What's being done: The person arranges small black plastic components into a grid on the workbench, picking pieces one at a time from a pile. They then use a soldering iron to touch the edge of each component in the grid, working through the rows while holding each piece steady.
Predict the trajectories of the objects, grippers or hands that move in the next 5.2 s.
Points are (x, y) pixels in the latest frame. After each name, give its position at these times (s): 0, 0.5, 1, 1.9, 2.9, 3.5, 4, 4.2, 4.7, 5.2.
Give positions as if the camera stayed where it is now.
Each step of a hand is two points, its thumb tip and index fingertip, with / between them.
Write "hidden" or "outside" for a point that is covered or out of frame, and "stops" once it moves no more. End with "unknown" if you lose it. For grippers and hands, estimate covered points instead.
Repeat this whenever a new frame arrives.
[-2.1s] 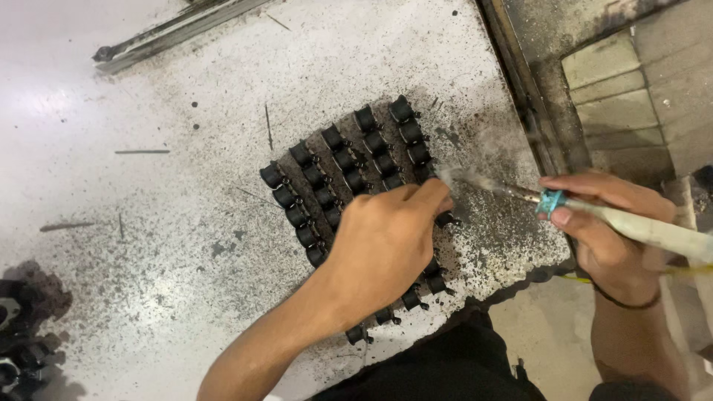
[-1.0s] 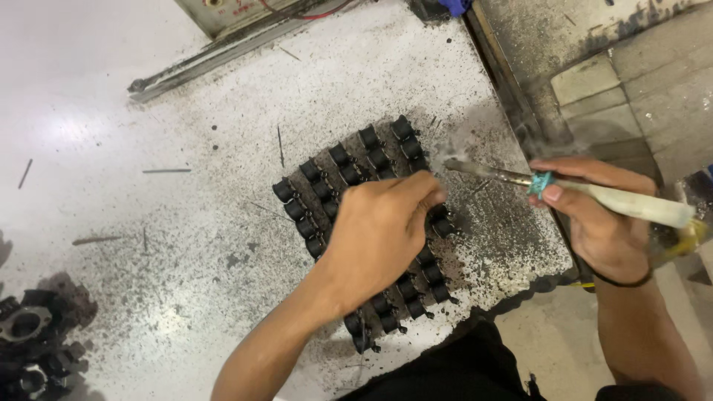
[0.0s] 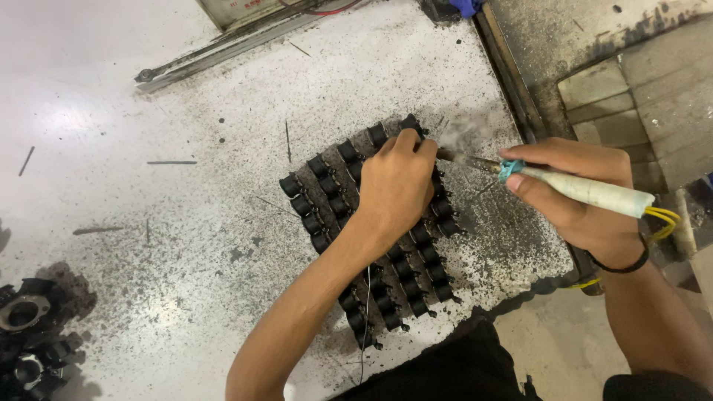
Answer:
soldering iron with white handle: (540, 177) (552, 156) (538, 150) (556, 144) (476, 163) (540, 194) (500, 165) (496, 164) (515, 184) (505, 187)
thin silver solder wire: (369, 285) (342, 280) (346, 275) (354, 283) (326, 302) (319, 283) (320, 299) (322, 300) (322, 299) (327, 318)
left hand: (409, 171)/(421, 157) (379, 53)/(393, 48) (396, 139)/(404, 133) (388, 141)/(395, 129) (362, 163)/(372, 149) (372, 138)/(372, 120) (360, 153)/(371, 139) (368, 154)/(375, 147) (370, 143)/(376, 124) (374, 175)/(384, 166)
right hand: (512, 178)/(510, 150) (537, 158)/(527, 141) (520, 149)/(513, 127) (527, 141)/(522, 118) (448, 161)/(442, 138) (523, 187)/(518, 170) (480, 166)/(471, 140) (475, 164)/(466, 140) (493, 182)/(486, 159) (482, 188)/(473, 162)

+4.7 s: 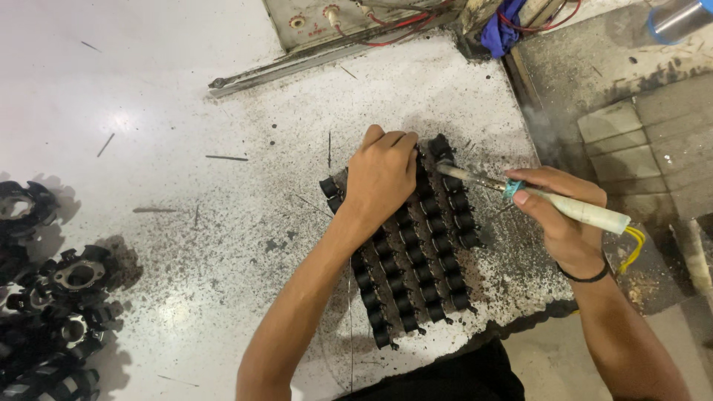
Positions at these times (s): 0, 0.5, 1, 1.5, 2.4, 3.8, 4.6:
soldering iron with white handle: (536, 197) (527, 197) (528, 200) (541, 224) (522, 231) (543, 253) (562, 277)
thin silver solder wire: (351, 287) (353, 306) (370, 309) (366, 334) (354, 340) (352, 362) (356, 379)
left hand: (408, 152)/(415, 137) (408, 181)/(418, 174) (413, 186)/(417, 177) (413, 206)/(422, 195) (415, 214)/(422, 201) (424, 232)/(433, 220) (425, 245)/(436, 229)
right hand: (517, 194)/(511, 174) (506, 197)/(500, 175) (507, 198)/(504, 175) (523, 222)/(518, 201) (498, 229)/(498, 205) (520, 246)/(517, 223) (547, 270)/(539, 250)

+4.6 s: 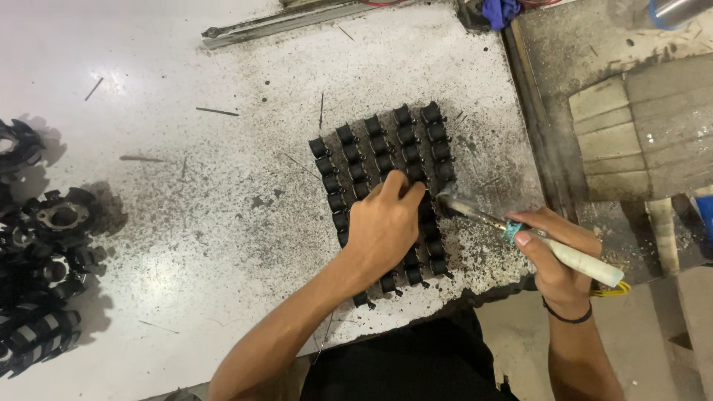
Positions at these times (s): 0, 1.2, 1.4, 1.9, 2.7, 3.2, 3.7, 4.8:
soldering iron with white handle: (534, 239) (539, 268) (530, 265) (517, 267) (536, 286) (532, 294) (547, 308) (536, 320)
left hand: (407, 205)/(419, 189) (414, 230)/(423, 213) (414, 231)/(423, 219) (424, 236)/(431, 220) (425, 256)/(434, 238) (436, 248)/(436, 240) (431, 273)/(438, 256) (435, 270)/(442, 259)
right hand: (520, 233)/(515, 214) (523, 260)/(521, 238) (516, 260)/(514, 238) (490, 258)/(492, 236) (518, 278)/(519, 256) (514, 285)/(513, 264) (532, 302)/(532, 279) (513, 308)/(515, 286)

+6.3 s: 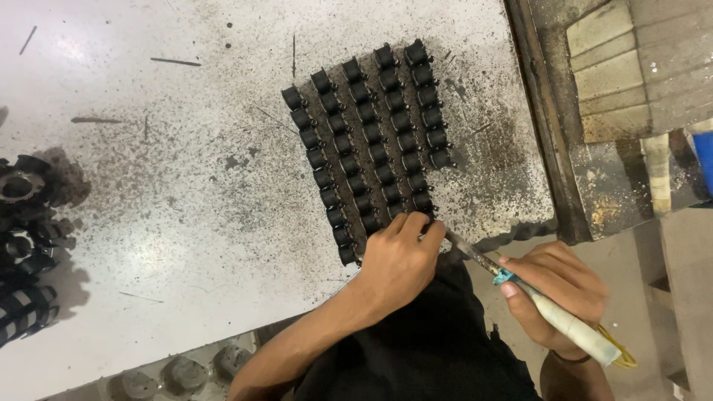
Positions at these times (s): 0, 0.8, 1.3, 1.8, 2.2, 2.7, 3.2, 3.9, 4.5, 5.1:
soldering iron with white handle: (527, 292) (505, 301) (494, 300) (504, 298) (500, 272) (481, 274) (499, 248) (471, 254) (490, 225) (459, 226)
left hand: (428, 246)/(437, 230) (385, 256)/(394, 238) (395, 257)/(399, 241) (398, 251)/(395, 238) (383, 238)/(386, 218) (393, 240)/(394, 224) (361, 228)/(368, 199) (382, 225)/(387, 203) (362, 200)/(372, 173) (376, 201)/(380, 185)
right hand: (501, 281)/(505, 258) (490, 294)/(489, 271) (471, 292)/(473, 270) (484, 290)/(484, 266) (485, 265)/(485, 243) (458, 264)/(460, 244) (485, 242)/(481, 223) (448, 244)/(450, 223) (478, 217)/(475, 199) (431, 213)/(432, 196)

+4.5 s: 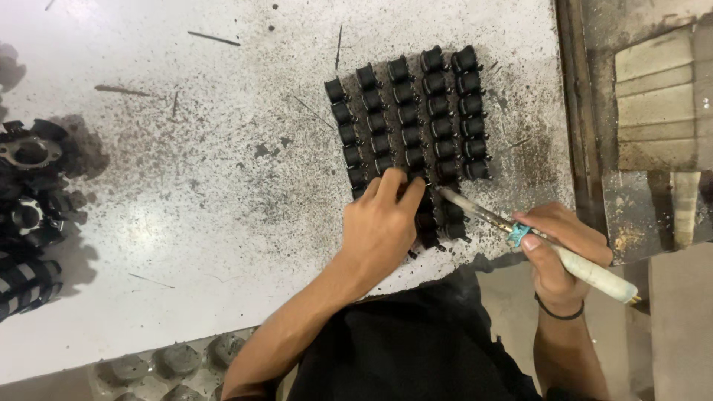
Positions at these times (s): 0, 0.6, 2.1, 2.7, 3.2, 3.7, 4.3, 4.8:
soldering iron with white handle: (539, 245) (518, 246) (539, 207) (526, 192) (514, 188) (543, 176) (525, 159) (513, 153)
thin silver solder wire: hidden (354, 306) hidden (329, 296) (330, 301) (290, 342) (293, 276) (296, 286)
left hand: (405, 205)/(421, 179) (417, 207)/(424, 192) (405, 201)/(409, 188) (393, 166)/(403, 151) (402, 173)/(409, 155) (350, 161)/(378, 145) (383, 131)/(391, 119) (396, 143)/(399, 129)
right hand: (529, 236)/(524, 217) (489, 229)/(491, 212) (514, 197)/(514, 179) (511, 184)/(507, 167) (487, 176)/(488, 159) (531, 167)/(527, 149) (510, 154)/(515, 136) (491, 145)/(498, 127)

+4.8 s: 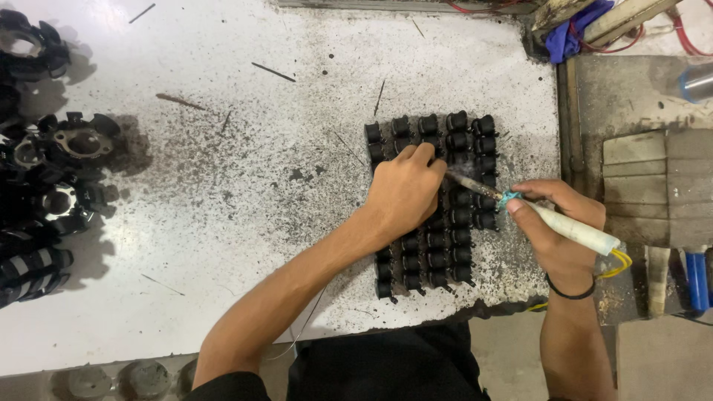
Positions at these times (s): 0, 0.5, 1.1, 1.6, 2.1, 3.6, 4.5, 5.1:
soldering iron with white handle: (530, 209) (550, 206) (535, 214) (530, 212) (536, 213) (549, 199) (530, 186) (539, 187)
thin silver solder wire: (315, 305) (329, 300) (326, 295) (326, 297) (303, 333) (332, 291) (331, 298) (336, 306)
left hand: (425, 186)/(430, 175) (433, 156)/(442, 145) (419, 173)/(426, 166) (421, 181)/(429, 170) (426, 169)/(431, 156) (425, 139)/(439, 122) (424, 169)/(429, 154) (427, 165)/(434, 150)
right hand: (512, 200)/(520, 186) (537, 196)/(537, 181) (519, 208)/(522, 192) (513, 205)/(518, 191) (518, 203)/(523, 187) (541, 191)/(538, 179) (514, 175)/(516, 166) (521, 175)/(525, 163)

